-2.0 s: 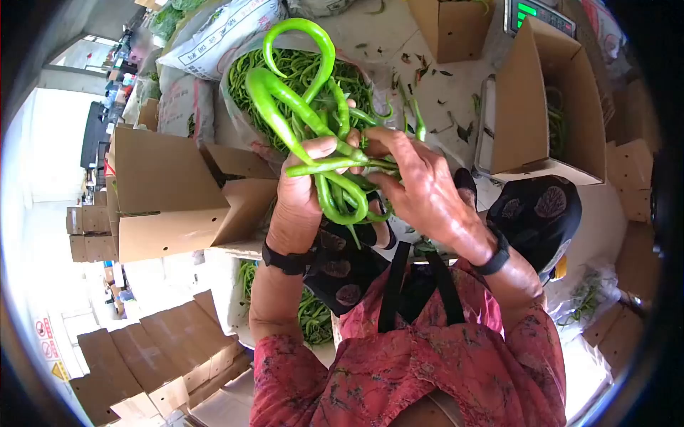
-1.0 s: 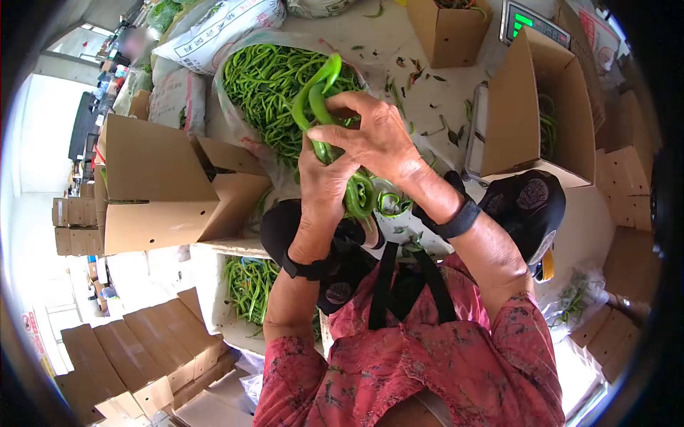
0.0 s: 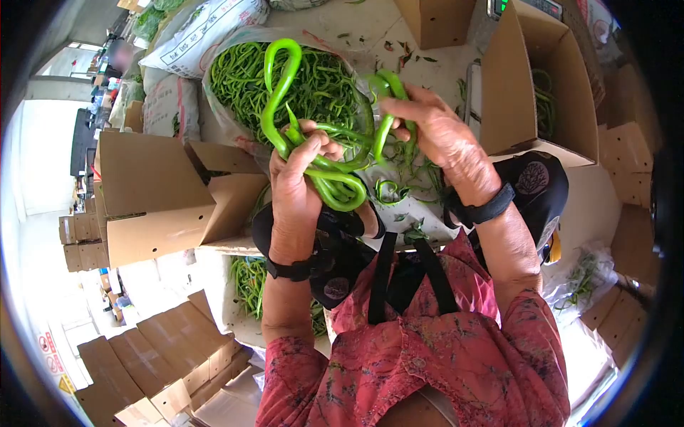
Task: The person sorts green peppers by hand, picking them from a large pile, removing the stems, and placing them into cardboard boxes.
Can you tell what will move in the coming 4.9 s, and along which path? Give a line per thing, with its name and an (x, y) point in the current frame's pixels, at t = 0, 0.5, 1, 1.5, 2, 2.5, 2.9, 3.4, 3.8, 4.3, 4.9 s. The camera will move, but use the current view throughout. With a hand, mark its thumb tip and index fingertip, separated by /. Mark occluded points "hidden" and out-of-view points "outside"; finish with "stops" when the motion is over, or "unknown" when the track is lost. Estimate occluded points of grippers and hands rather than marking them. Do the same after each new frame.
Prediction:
bunch of green peppers: (315, 155) (359, 178) (342, 189) (347, 186) (357, 185) (362, 187) (382, 182) (377, 178) (374, 172) (408, 149) hidden
few curved green peppers: (387, 105) (397, 63) (586, 24) hidden hidden hidden hidden hidden hidden hidden hidden
left hand: (312, 138)/(309, 122) (369, 177)/(374, 155) (321, 174)/(339, 144) (307, 152)/(337, 118) (342, 156)/(356, 121) (338, 125)/(349, 117) (324, 131)/(356, 115) (333, 132)/(348, 118) (352, 127)/(357, 103) (329, 112)/(331, 93) (338, 161)/(345, 154)
right hand: (387, 102)/(378, 101) (378, 88)/(363, 75) (589, 16)/(590, 13) (480, 117)/(462, 114) (397, 192)/(385, 201) (408, 190)/(401, 185) (380, 190)/(371, 180) (373, 192)/(374, 170) (369, 178)/(370, 156) (404, 135)/(399, 130) (588, 101)/(597, 83)

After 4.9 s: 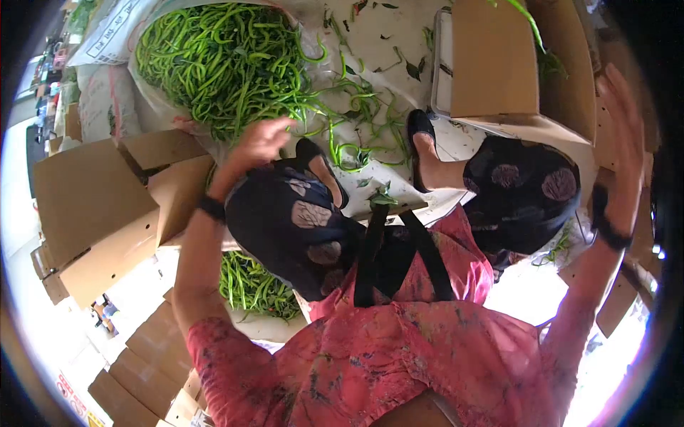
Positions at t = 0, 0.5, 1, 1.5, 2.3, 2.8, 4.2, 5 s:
bunch of green peppers: hidden hidden hidden hidden hidden (194, 74) (106, 126) (183, 103)
left hand: (286, 138)/(293, 127) (322, 135)/(320, 131) (228, 239)/(231, 233) (245, 120)/(233, 87) (249, 107)/(238, 80) (191, 86)/(187, 73) (140, 126)/(122, 96) (144, 123)/(155, 76)
right hand: (605, 89)/(612, 69) (366, 147)/(362, 150) (375, 97)/(371, 99) (358, 122)/(358, 128) (282, 88)/(284, 92) (296, 92)/(297, 96) (75, 231)/(44, 188) (251, 169)/(249, 105)

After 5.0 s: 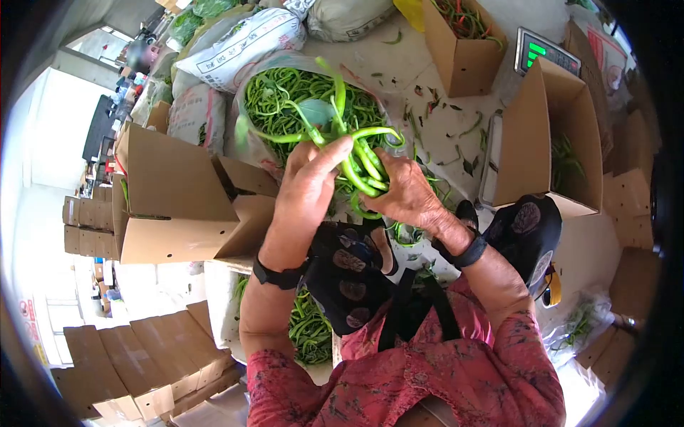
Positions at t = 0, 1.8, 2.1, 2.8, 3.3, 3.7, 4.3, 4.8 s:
bunch of green peppers: (347, 144) (461, 210) (452, 208) (443, 211) (444, 205) (456, 196) (451, 194) (450, 196)
left hand: (341, 143)/(345, 123) (277, 264)/(278, 265) (322, 324)/(327, 318) (428, 209)/(431, 201) (426, 197)/(424, 187) (450, 210)/(447, 204) (450, 212)/(451, 195) (445, 194)/(442, 184)
right hand: (367, 199)/(373, 161) (468, 245)/(444, 228) (450, 239)/(435, 220) (462, 238)/(442, 215) (455, 243)/(444, 223) (472, 210)/(457, 200) (485, 201)/(470, 185) (495, 196)/(476, 183)

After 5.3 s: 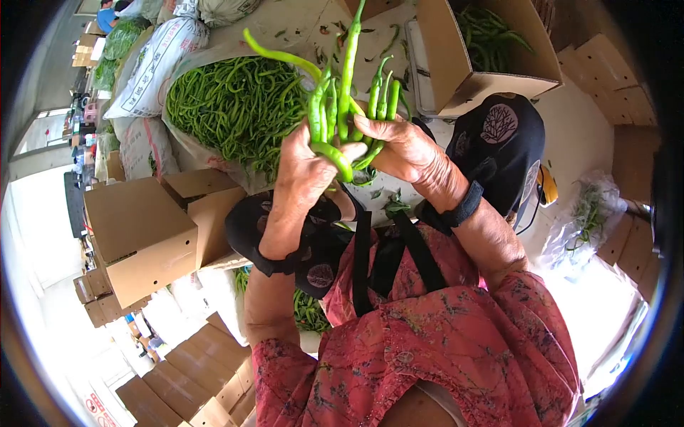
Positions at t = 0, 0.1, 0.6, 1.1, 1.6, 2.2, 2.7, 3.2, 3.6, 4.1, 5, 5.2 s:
bunch of green peppers: (340, 117) (343, 114) (275, 132) (269, 127) (295, 111) (355, 60) outside (487, 22) hidden hidden hidden hidden
left hand: (363, 144)/(347, 117) (370, 150)/(356, 127) (267, 150)/(295, 136) (261, 151)/(288, 122) (325, 129)/(322, 103) (396, 70)/(388, 62) unknown
right hand: (358, 116)/(331, 110) (355, 119)/(329, 114) (388, 95)/(354, 90) (407, 83)/(405, 102) (408, 79)/(383, 69) (415, 101)/(390, 89) outside (522, 44)/(520, 36) (498, 26)/(489, 11) (505, 53)/(497, 35) (311, 129)/(314, 129) (299, 126)/(303, 126)

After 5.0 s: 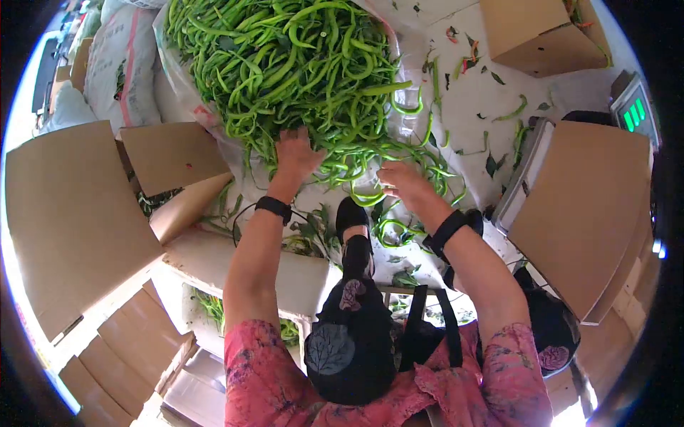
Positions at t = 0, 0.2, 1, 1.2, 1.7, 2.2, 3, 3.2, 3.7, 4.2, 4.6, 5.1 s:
bunch of green peppers: hidden hidden hidden (342, 153) (345, 155) (341, 139) (290, 341) outside outside (497, 409) (504, 396) (475, 405)
left hand: (320, 154)/(301, 126) (330, 160)/(303, 127) (321, 159)/(308, 137) (342, 177)/(316, 144) (359, 184)/(328, 147) (332, 174)/(315, 147) (186, 378)/(253, 275) unknown
right hand: (382, 172)/(380, 168) (366, 156)/(366, 151) (372, 167)/(372, 162) (358, 166)/(355, 160) (365, 162)/(350, 169) (357, 173)/(347, 163) (497, 254)/(471, 229) (534, 347)/(512, 306) outside/(487, 424) outside/(456, 410) (470, 416)/(476, 388) (452, 421)/(449, 398)

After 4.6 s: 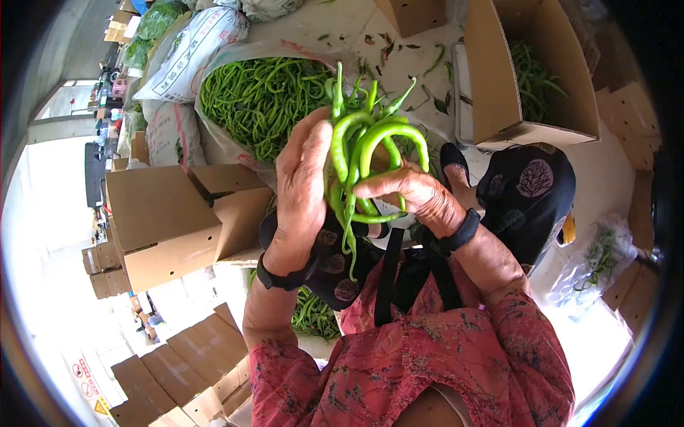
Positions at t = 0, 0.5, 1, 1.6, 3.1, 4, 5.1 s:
bunch of green peppers: (361, 155) (360, 185) (371, 185) (369, 147) (396, 128) (364, 146) (202, 327)
left hand: (315, 126)/(330, 114) (334, 127)/(361, 119) (221, 101)/(235, 89) (359, 131)/(354, 122) (388, 210)/(393, 205) (363, 176)/(360, 150) (198, 316)/(201, 295)
right hand: (359, 195)/(342, 163) (363, 222)/(350, 197) (384, 226)/(341, 192) (383, 158)/(352, 152) (400, 125)/(380, 109) (359, 153)/(346, 123) (236, 288)/(244, 281)

